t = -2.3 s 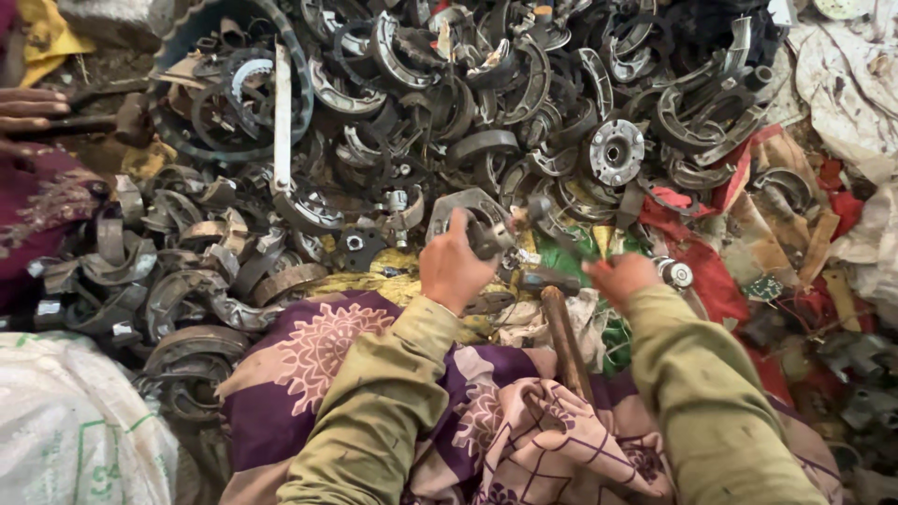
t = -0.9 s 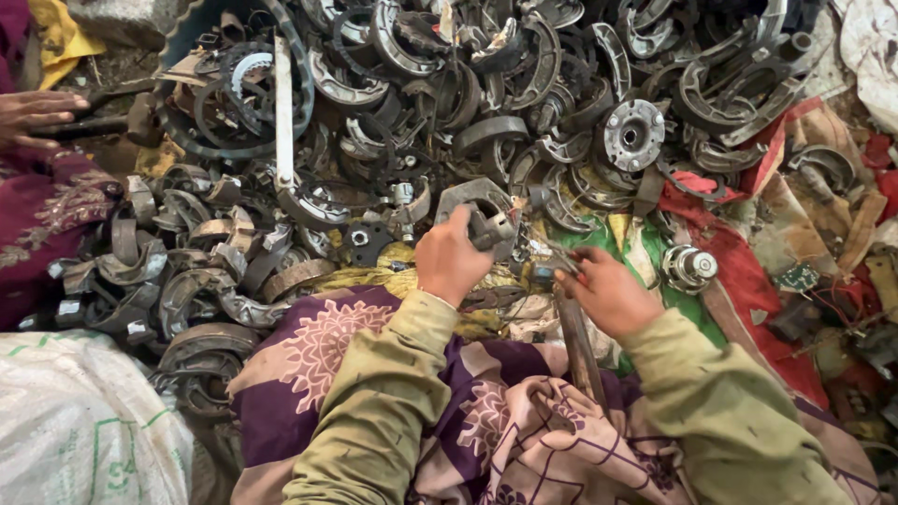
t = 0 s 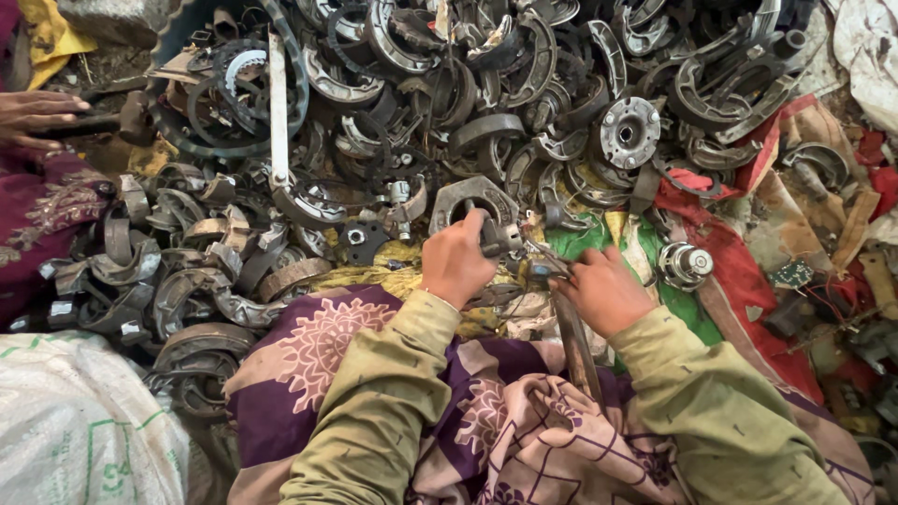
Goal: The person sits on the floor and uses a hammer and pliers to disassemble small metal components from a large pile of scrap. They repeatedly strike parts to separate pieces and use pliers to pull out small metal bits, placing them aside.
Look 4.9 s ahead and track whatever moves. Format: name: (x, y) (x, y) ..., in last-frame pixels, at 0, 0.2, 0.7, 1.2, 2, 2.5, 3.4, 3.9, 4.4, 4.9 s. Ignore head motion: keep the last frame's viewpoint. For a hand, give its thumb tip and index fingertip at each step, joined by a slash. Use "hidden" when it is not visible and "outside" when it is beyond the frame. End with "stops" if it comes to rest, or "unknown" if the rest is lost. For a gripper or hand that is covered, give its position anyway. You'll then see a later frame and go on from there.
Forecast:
cylindrical metal component: (498, 237) (498, 238) (497, 236) (494, 237) (503, 235) (505, 237) (492, 224) (483, 215) (496, 236) (473, 246)
red-handled pliers: (553, 261) (554, 262) (548, 261) (546, 263) (563, 281) (541, 272) (541, 261) (552, 257) (708, 219) (527, 283)
left hand: (491, 248)/(484, 219) (494, 248)/(486, 218) (491, 247)/(479, 223) (504, 248)/(486, 230) (511, 250)/(504, 224) (517, 256)/(530, 255) (487, 257)/(497, 255) (493, 240)/(489, 205) (513, 252)/(498, 220) (480, 269)/(472, 221)
right hand: (557, 285)/(575, 280) (562, 287)/(575, 273) (535, 288)/(561, 264) (534, 288)/(549, 283) (550, 283)/(539, 305) (552, 255)/(555, 257) (575, 271)/(595, 306) (560, 269)/(544, 250) (732, 215)/(673, 171) (519, 306)/(517, 313)

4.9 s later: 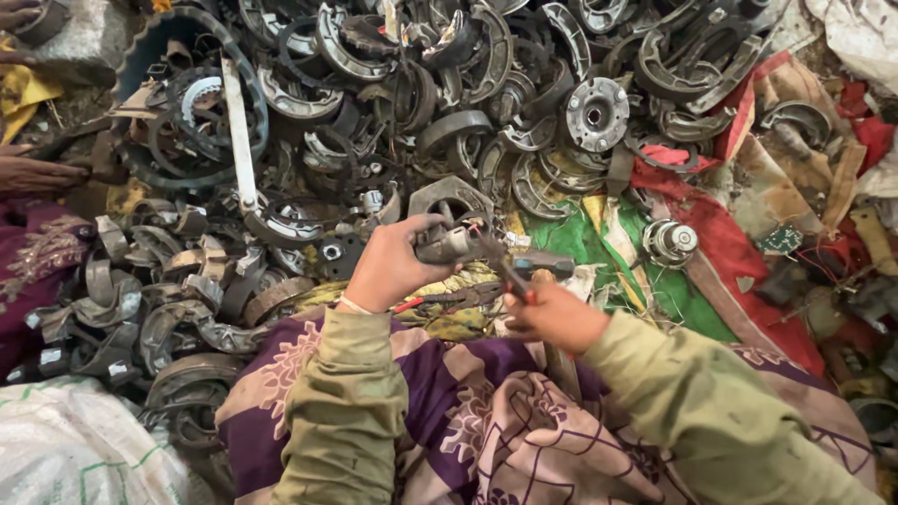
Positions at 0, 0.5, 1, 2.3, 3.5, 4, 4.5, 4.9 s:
cylindrical metal component: (446, 247) (451, 251) (454, 253) (467, 253) (403, 211) (453, 225) (472, 239) (473, 241)
red-handled pliers: (511, 278) (506, 279) (506, 276) (501, 283) (527, 239) (519, 257) stops
left hand: (455, 269)/(444, 223) (462, 269)/(456, 230) (461, 273)/(456, 234) (445, 270)/(459, 219) (432, 209)/(405, 193) (450, 238)/(438, 214) (492, 246)/(480, 220) (502, 252)/(489, 227)
right hand: (505, 302)/(505, 308) (507, 302)/(519, 307) (507, 299)/(517, 302) (495, 321)/(511, 304) (557, 245)/(585, 245) (552, 258)/(573, 234) (535, 245)/(534, 201) (540, 238)/(535, 215)

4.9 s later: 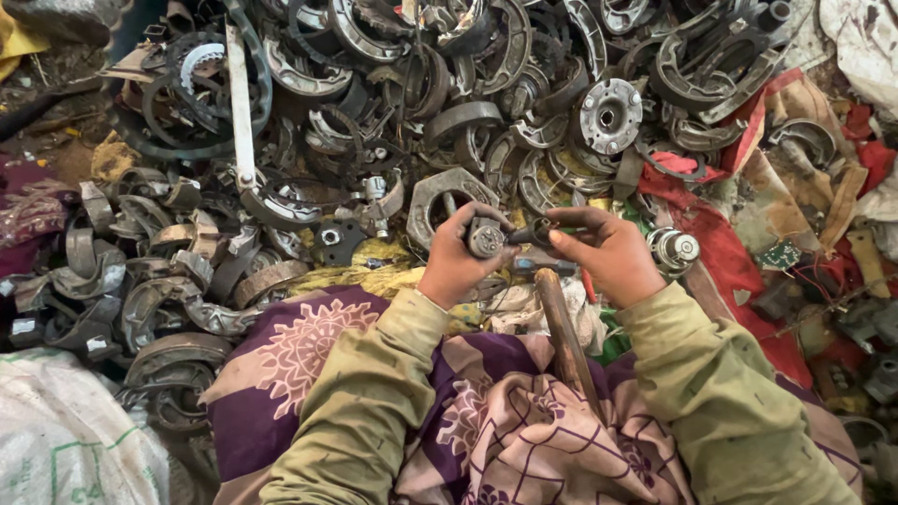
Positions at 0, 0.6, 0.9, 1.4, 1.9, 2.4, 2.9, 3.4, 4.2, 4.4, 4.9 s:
cylindrical metal component: (485, 238) (482, 237) (490, 246) (468, 237) (482, 234) (479, 235) (459, 239) (476, 232) (411, 241) (396, 245) (406, 272)
black rubber cap: (532, 234) (533, 237) (531, 248) (517, 237) (519, 225) (521, 236) (556, 257) (573, 244) (691, 167) outside (881, 379)
left hand: (515, 251)/(503, 225) (516, 251)/(502, 223) (528, 261)/(512, 232) (513, 248)/(494, 222) (529, 254)/(514, 219) (522, 259)/(510, 225) (475, 215)/(467, 211) (463, 207)/(490, 212) (406, 219)/(404, 192) (390, 199)/(409, 196) (412, 213)/(428, 204)
right hand: (554, 240)/(549, 216) (555, 240)/(557, 228) (549, 248)/(550, 244) (556, 240)/(563, 230) (554, 237)/(543, 226) (542, 254)/(542, 243) (534, 273)/(538, 261) (584, 232)/(574, 220) (701, 184)/(685, 189) outside (881, 352)/(856, 334)

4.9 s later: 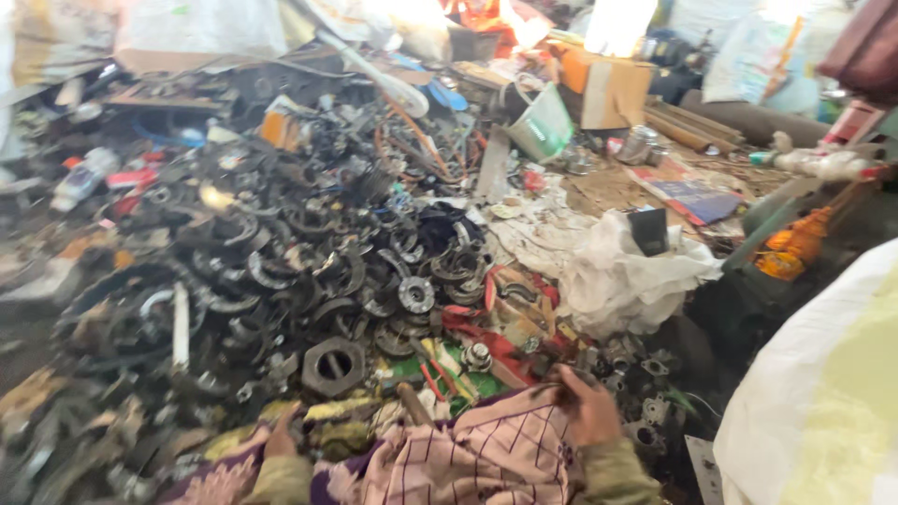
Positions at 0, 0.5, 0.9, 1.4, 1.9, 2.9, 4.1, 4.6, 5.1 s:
cylindrical metal component: (293, 435) (305, 449) (297, 461) (294, 453) (304, 438) (300, 450) (384, 422) stops
black rubber cap: (575, 386) (654, 426) (641, 419) (556, 376) (503, 349) hidden hidden hidden hidden
left hand: (295, 385)/(307, 378) (290, 410)/(307, 399) (268, 427)/(298, 422) (272, 423)/(301, 424) (285, 408)/(308, 414) (283, 411)/(308, 408) (376, 429)/(366, 390) (381, 434)/(372, 399) (381, 435)/(371, 400)
right hand: (564, 370)/(556, 368) (672, 410)/(667, 397) (642, 402)/(649, 397) (542, 346)/(560, 343) (493, 359)/(503, 343) (609, 262)/(610, 261) (388, 446)/(384, 415) (390, 440)/(381, 407) (385, 452)/(378, 408)

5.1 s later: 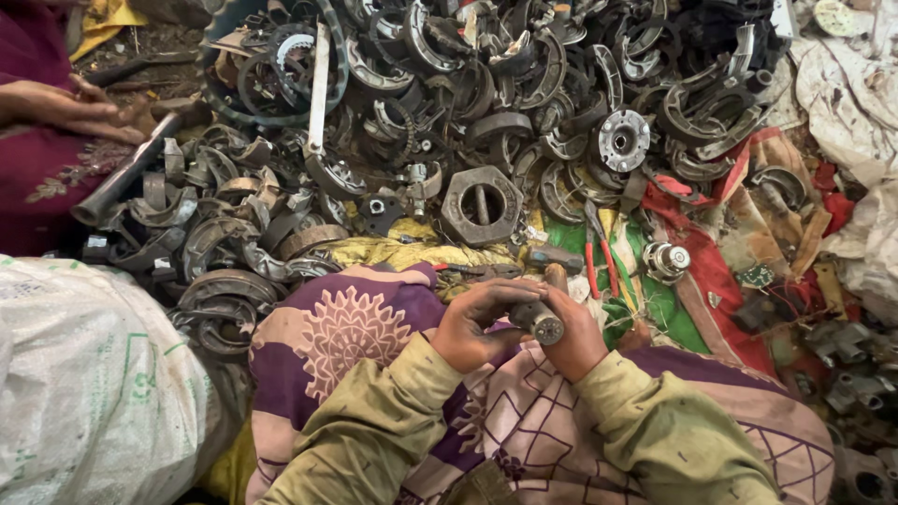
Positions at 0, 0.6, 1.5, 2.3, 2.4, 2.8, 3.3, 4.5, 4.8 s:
cylindrical metal component: (537, 321) (538, 317) (462, 237) (470, 228) (473, 232) (479, 231) (486, 233) (490, 238) (491, 240)
wooden-handled hammer: (556, 274) (556, 274) (556, 274) (561, 286) (556, 287) (555, 284) (592, 206) (591, 207) (585, 225)
left hand: (530, 341)/(534, 297) (530, 340)/(531, 284) (452, 260)/(449, 257) (464, 246)/(450, 236) (467, 245)/(454, 235) (465, 245)/(455, 232) (472, 249)/(457, 242) (462, 248)/(461, 245) (462, 249)/(461, 246)
right hand: (520, 336)/(530, 284) (534, 319)/(530, 283) (596, 261)/(595, 256) (543, 309)/(583, 299) (537, 311)/(573, 299) (540, 290)/(538, 302) (571, 260)/(607, 227) (584, 247)/(577, 270) (566, 265)/(577, 274)

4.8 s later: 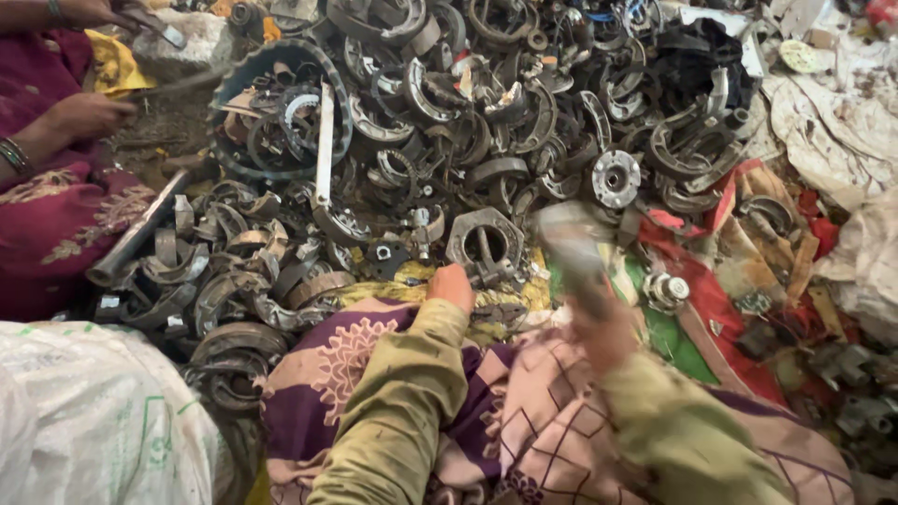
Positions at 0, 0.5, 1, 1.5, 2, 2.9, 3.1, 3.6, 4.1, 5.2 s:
cylindrical metal component: (490, 276) (486, 271) (484, 266) (480, 272) (484, 266) (472, 253) (470, 243) (431, 256) (450, 260) (444, 265)
wooden-handled hammer: (578, 260) (688, 235) (594, 240) (515, 279) (577, 243) (561, 248) (557, 262) (549, 297) stops
left hand: (462, 287)/(461, 285) (460, 285)/(458, 283) (463, 281)/(459, 281) (465, 280)/(463, 279) (473, 285)/(465, 274) (485, 260)/(473, 248) (444, 227)/(449, 223) (420, 235)/(439, 238) (429, 236)/(437, 233) (432, 238)/(448, 241)
right hand: (564, 299)/(575, 306) (648, 280)/(634, 290) (584, 278)/(590, 310) (524, 305)/(547, 305) (572, 277)/(578, 289) (561, 280)/(577, 293) (566, 302)/(591, 304) (551, 328)/(581, 325) (548, 323)/(578, 322) (545, 322)/(574, 318)

